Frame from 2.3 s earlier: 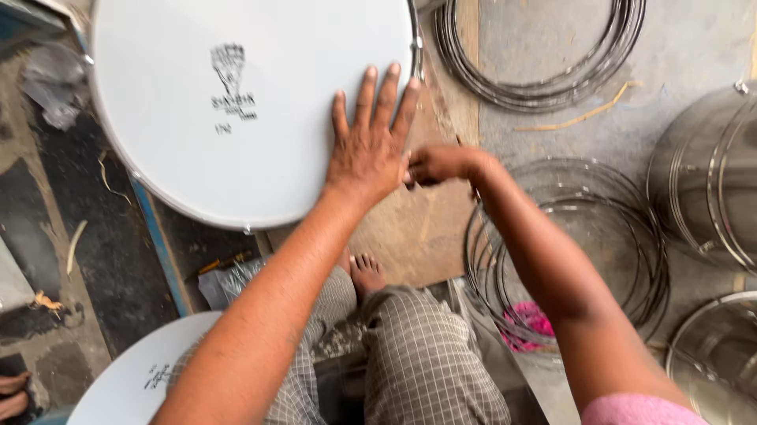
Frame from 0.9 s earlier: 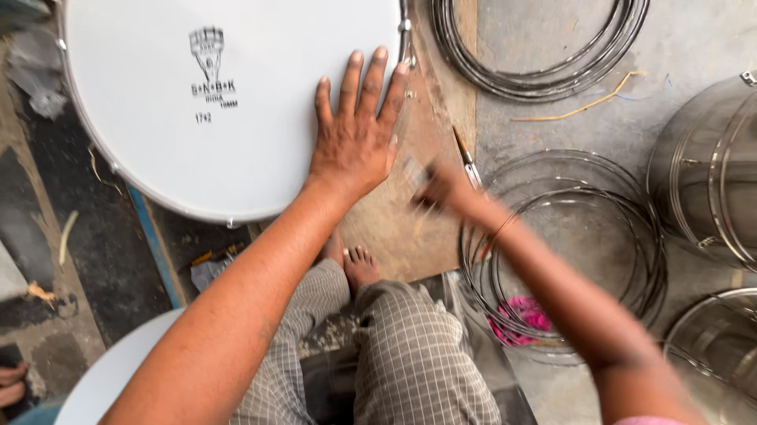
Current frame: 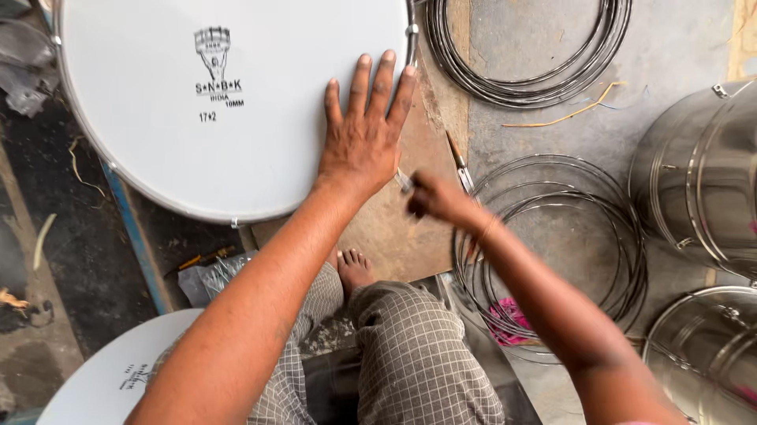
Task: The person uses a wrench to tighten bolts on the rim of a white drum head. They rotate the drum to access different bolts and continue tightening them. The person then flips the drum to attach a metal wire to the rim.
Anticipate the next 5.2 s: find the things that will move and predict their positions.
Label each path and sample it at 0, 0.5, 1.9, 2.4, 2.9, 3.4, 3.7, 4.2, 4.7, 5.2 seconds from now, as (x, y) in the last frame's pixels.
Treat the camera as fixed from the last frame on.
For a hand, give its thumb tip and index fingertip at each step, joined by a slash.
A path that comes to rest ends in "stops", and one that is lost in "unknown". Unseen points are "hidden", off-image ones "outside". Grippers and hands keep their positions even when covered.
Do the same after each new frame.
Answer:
steel drum with white head: (234, 68) (228, 75) (258, 63) (253, 67) (223, 64) (227, 61) (235, 60) (242, 59) stops
small metal wrench: (407, 184) (406, 198) (457, 133) (475, 52) (367, 228) (395, 176) (410, 147) (402, 160) (394, 173) (327, 230)
left hand: (390, 137)/(406, 69) (400, 141)/(410, 70) (162, 131)/(93, 110) (218, 195)/(186, 188) (420, 165)/(402, 83) (410, 159)/(395, 78) (406, 161)/(397, 80) (401, 159)/(395, 82) (397, 159)/(390, 83) (394, 155)/(389, 81)
right hand: (408, 191)/(406, 193) (404, 196)/(393, 196) (438, 152)/(453, 158) (463, 62)/(463, 75) (363, 228)/(360, 229) (383, 204)/(380, 200) (414, 152)/(415, 151) (338, 202)/(333, 196) (391, 182)/(391, 173) (331, 207)/(327, 204)

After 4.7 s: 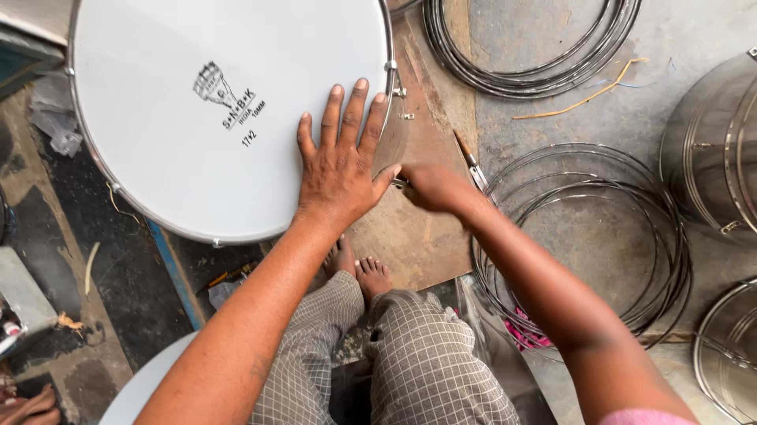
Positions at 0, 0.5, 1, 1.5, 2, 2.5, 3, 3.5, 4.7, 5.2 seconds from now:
small metal wrench: (402, 182) (341, 244) (407, 164) (349, 234) (354, 224) (387, 225) (379, 227) (372, 228) (329, 240) (384, 192)
left hand: (397, 171)/(380, 97) (394, 167)/(378, 95) (391, 168)/(377, 97) (391, 163)/(379, 94) (387, 162)/(376, 91) (391, 168)/(378, 92) (386, 168)/(377, 96) (387, 163)/(378, 93) (381, 161)/(373, 94) (383, 169)/(371, 97)
right hand: (400, 191)/(399, 181) (342, 221)/(338, 218) (413, 172)/(411, 169) (345, 223)/(343, 207) (354, 218)/(349, 207) (385, 233)/(387, 223) (366, 208)/(361, 208) (369, 239)/(369, 233) (332, 217)/(328, 207) (384, 195)/(387, 191)

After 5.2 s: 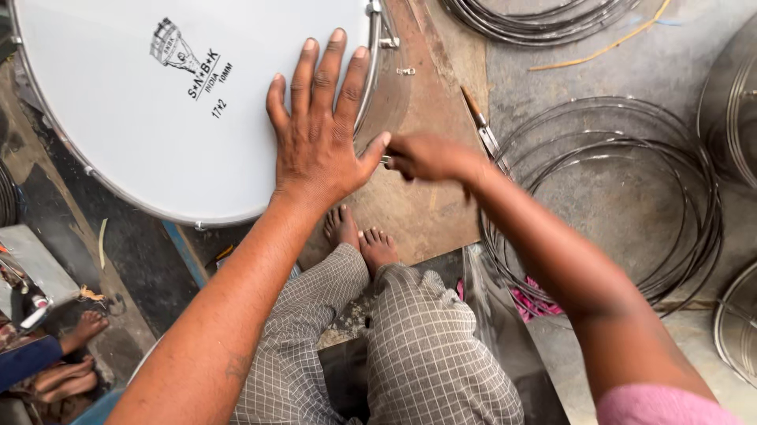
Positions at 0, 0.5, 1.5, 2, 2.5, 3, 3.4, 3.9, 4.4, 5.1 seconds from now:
steel drum with white head: (194, 66) (196, 60) (197, 69) (193, 64) (183, 73) (146, 85) (146, 85) (188, 75) (133, 82) (170, 62)
small metal wrench: (389, 159) (329, 212) (390, 198) (334, 214) (429, 229) (531, 245) (447, 179) (462, 65) (411, 189) (377, 206)
left hand: (381, 135)/(358, 49) (385, 133)/(358, 45) (389, 132)/(357, 45) (389, 127)/(362, 51) (399, 132)/(367, 42) (256, 144)/(121, 112) (182, 164)/(74, 144) (176, 147)/(176, 151) (261, 193)/(252, 165) (385, 156)/(359, 64)
right hand: (389, 163)/(392, 158) (329, 189)/(325, 184) (389, 209)/(390, 194) (336, 192)/(330, 186) (404, 144)/(397, 146) (539, 251)/(553, 254) (439, 200)/(456, 206) (435, 71)/(444, 76) (406, 203)/(405, 202) (387, 186)/(391, 187)

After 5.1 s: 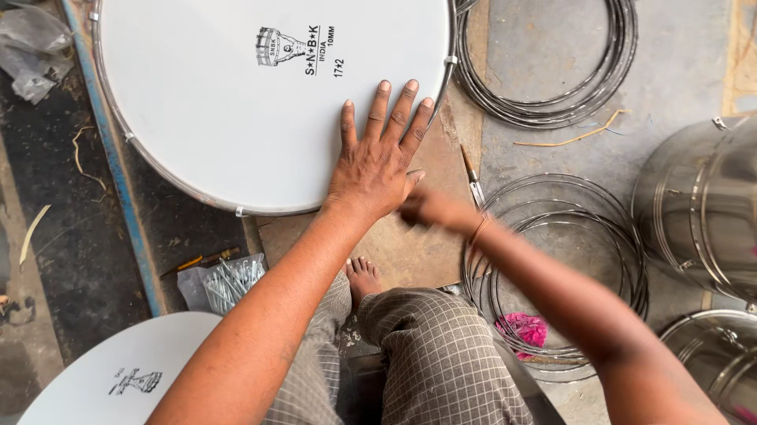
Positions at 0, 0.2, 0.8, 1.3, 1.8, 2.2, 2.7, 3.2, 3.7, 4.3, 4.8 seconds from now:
steel drum with white head: (274, 64) (280, 64) (292, 65) (293, 60) (297, 60) (302, 56) (306, 56) (309, 55) (309, 59) (311, 55) (313, 62)
small metal wrench: (394, 223) (384, 226) (356, 236) (408, 175) (351, 232) (396, 174) (372, 225) (397, 172) (375, 221) (394, 175) (352, 230)
left hand: (423, 177)/(427, 101) (425, 178)/(428, 104) (415, 174)/(426, 104) (413, 174)/(420, 105) (408, 171)/(418, 103) (407, 174)/(415, 104) (403, 167)/(418, 101) (405, 172)/(417, 104) (400, 166)/(415, 101) stops
right hand: (399, 209)/(398, 212) (414, 173)/(412, 178) (354, 216)/(349, 211) (415, 175)/(424, 174) (353, 218)/(354, 202) (398, 182)/(400, 189) (366, 232)/(370, 224) (397, 182)/(404, 185) (372, 239)/(381, 229) (392, 181)/(400, 184) (355, 218)/(357, 204)

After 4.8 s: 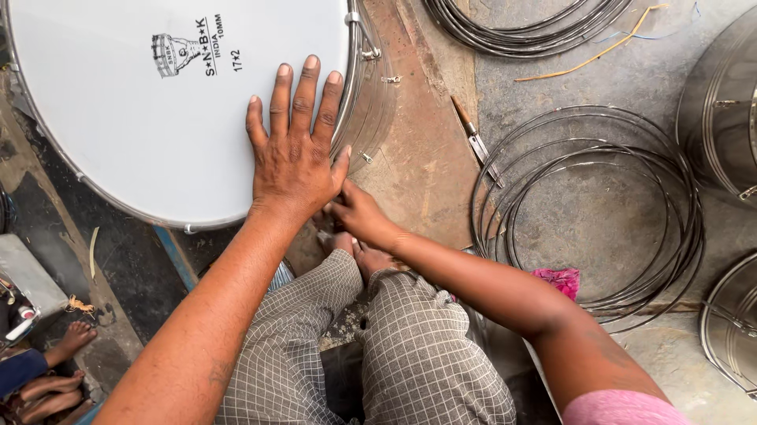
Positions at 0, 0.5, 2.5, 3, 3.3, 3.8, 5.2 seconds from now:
steel drum with white head: (182, 65) (174, 54) (211, 58) (92, 88) (136, 61) (155, 72) (173, 62)
small metal wrench: (328, 220) (362, 166) outside (357, 203) (339, 222) hidden (366, 214)
left hand: (348, 151)/(334, 78) (352, 149)/(337, 76) (274, 164)/(245, 157) (278, 160)/(244, 115) (373, 167)/(349, 79) (374, 170)/(344, 84) (373, 166)/(347, 87)
right hand: (328, 207)/(329, 192) (370, 163)/(378, 166) outside (360, 221)/(364, 215) (325, 205)/(328, 200) (365, 159)/(363, 155) (362, 221)/(363, 215)

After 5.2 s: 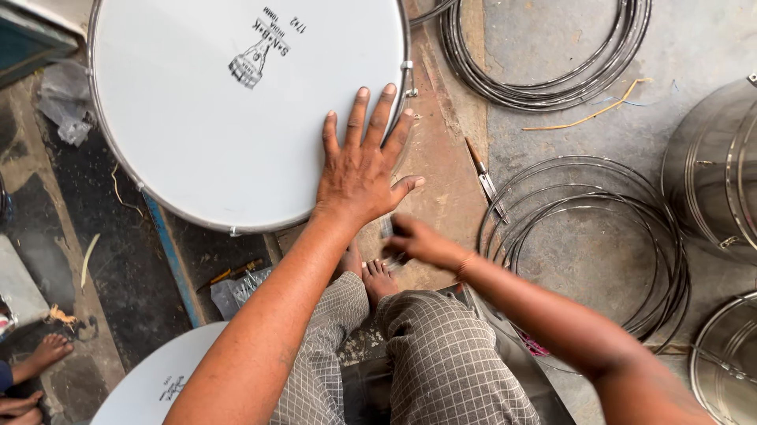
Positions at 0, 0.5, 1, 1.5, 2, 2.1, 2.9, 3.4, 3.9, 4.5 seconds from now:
steel drum with white head: (248, 73) (249, 78) (252, 70) (270, 70) (314, 62) (311, 73) (264, 84) (262, 90) (267, 106) (266, 96)
small metal wrench: (390, 234) (424, 240) (457, 246) (451, 179) (483, 97) (498, 69) (377, 251) (374, 251) (371, 251) (412, 232)
left hand: (421, 185)/(409, 113) (419, 186)/(407, 116) (393, 159)/(341, 94) (228, 170)/(154, 149) (252, 163)/(248, 167) (269, 185)/(263, 190) (409, 179)/(416, 119) (398, 174)/(413, 118) (389, 166)/(412, 115) (392, 162)/(412, 110)
right hand: (387, 241)/(387, 235) (398, 191)/(392, 189) (465, 247)/(474, 245) (443, 197)/(448, 199) (469, 106)/(477, 108) (485, 93)/(501, 90) (369, 241)/(367, 235) (408, 197)/(407, 195) (362, 236)/(358, 237) (399, 219)/(407, 227)

